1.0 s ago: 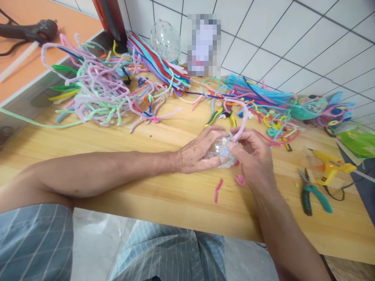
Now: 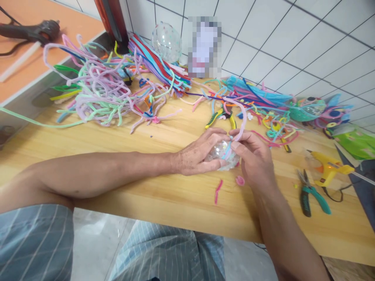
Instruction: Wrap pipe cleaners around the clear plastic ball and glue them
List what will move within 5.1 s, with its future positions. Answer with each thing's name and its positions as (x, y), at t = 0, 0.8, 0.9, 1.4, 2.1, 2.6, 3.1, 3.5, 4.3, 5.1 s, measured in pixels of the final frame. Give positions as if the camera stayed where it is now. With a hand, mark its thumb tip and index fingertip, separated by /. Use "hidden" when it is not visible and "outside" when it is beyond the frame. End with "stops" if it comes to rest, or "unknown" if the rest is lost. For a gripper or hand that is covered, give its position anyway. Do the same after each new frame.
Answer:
long light pink pipe cleaner: (244, 116) (239, 120) (244, 117) (255, 118) (249, 119) (255, 115) (257, 112) (256, 117) stops
right hand: (230, 143)/(230, 141) (229, 147)/(228, 157) (229, 148)/(229, 155) (233, 150)/(232, 154) (230, 153)/(231, 157) (231, 150)/(230, 150) (231, 150)/(231, 149) (228, 158)/(228, 153) (231, 155)/(235, 162) (229, 155)/(237, 165)

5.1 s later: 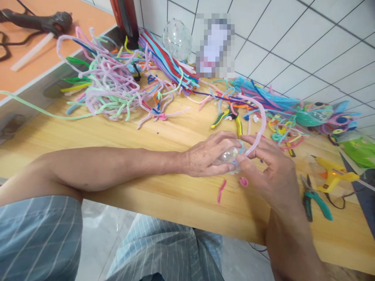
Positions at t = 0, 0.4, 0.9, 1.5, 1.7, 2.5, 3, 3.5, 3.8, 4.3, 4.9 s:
long light pink pipe cleaner: (264, 121) (262, 127) (266, 125) (270, 123) (270, 122) (263, 125) (267, 128) (263, 129) (268, 128) (256, 131) (283, 135)
right hand: (236, 156)/(244, 166) (240, 157)/(240, 166) (240, 155)/(238, 160) (237, 154)/(241, 152) (238, 152)/(243, 149) (236, 152)/(241, 148) (239, 150)/(241, 150) (239, 153)/(239, 152) (239, 158)/(239, 161) (237, 157)/(242, 165) (243, 160)/(241, 169)

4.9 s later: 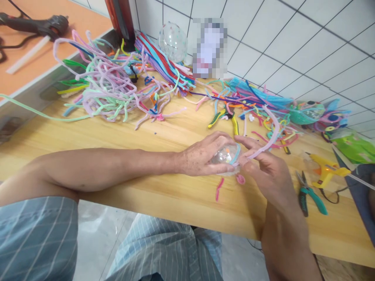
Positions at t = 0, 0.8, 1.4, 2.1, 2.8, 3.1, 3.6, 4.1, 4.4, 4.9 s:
long light pink pipe cleaner: (276, 133) (260, 129) (261, 130) (263, 130) (267, 127) (261, 128) (265, 127) (270, 124) (271, 128) (283, 132)
right hand: (239, 158)/(237, 167) (235, 154)/(233, 153) (232, 155)/(234, 151) (234, 153)/(236, 151) (235, 153)/(237, 153) (237, 152)/(238, 150) (238, 156)/(233, 162) (240, 159)/(234, 158) (239, 158)/(238, 158) (236, 161)/(239, 161)

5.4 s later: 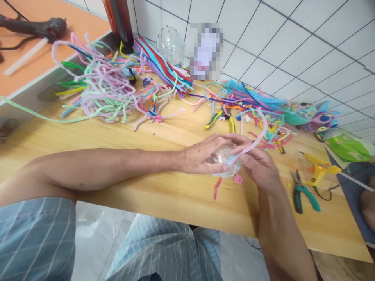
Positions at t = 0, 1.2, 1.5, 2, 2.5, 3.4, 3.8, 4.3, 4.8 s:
left hand: (230, 172)/(241, 151) (229, 172)/(238, 148) (229, 172)/(238, 148) (229, 174)/(241, 150) (225, 167)/(236, 144) (225, 171)/(236, 141) (229, 169)/(236, 143) stops
right hand: (239, 156)/(230, 153) (235, 159)/(228, 165) (243, 157)/(237, 155) (236, 151)/(234, 153) (236, 147)/(233, 148) (235, 144)/(234, 144) (234, 144)/(232, 145) stops

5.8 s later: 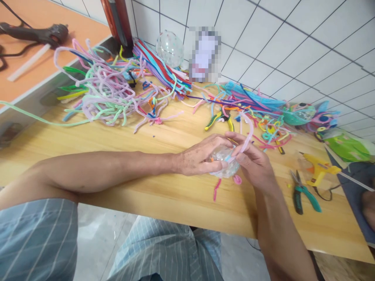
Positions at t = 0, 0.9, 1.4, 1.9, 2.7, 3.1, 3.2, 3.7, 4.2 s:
long light pink pipe cleaner: (251, 129) (250, 131) (252, 130) (253, 130) (246, 129) (241, 128) (243, 128) (244, 126) (231, 130)
left hand: (227, 168)/(235, 150) (226, 171)/(237, 152) (225, 168)/(235, 151) (225, 178)/(236, 150) (222, 168)/(234, 147) (220, 167)/(230, 145) stops
right hand: (235, 155)/(231, 156) (236, 154)/(234, 157) (233, 154)/(233, 153) (232, 151)/(234, 151) (241, 151)/(238, 144) (228, 160)/(231, 143) (222, 162)/(228, 142) (223, 157)/(226, 149) (218, 163)/(220, 153)

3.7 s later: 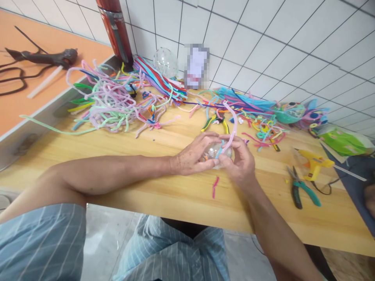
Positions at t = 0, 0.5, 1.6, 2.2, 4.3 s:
long light pink pipe cleaner: (235, 125) (223, 129) (224, 126) (222, 115) (223, 116)
yellow hot glue gun: (315, 162) (315, 162) (314, 159) (271, 160) (262, 163)
right hand: (219, 155)/(220, 147) (214, 161)/(215, 151) (305, 159)/(310, 166) (256, 170)/(254, 164) (246, 172)/(244, 164)

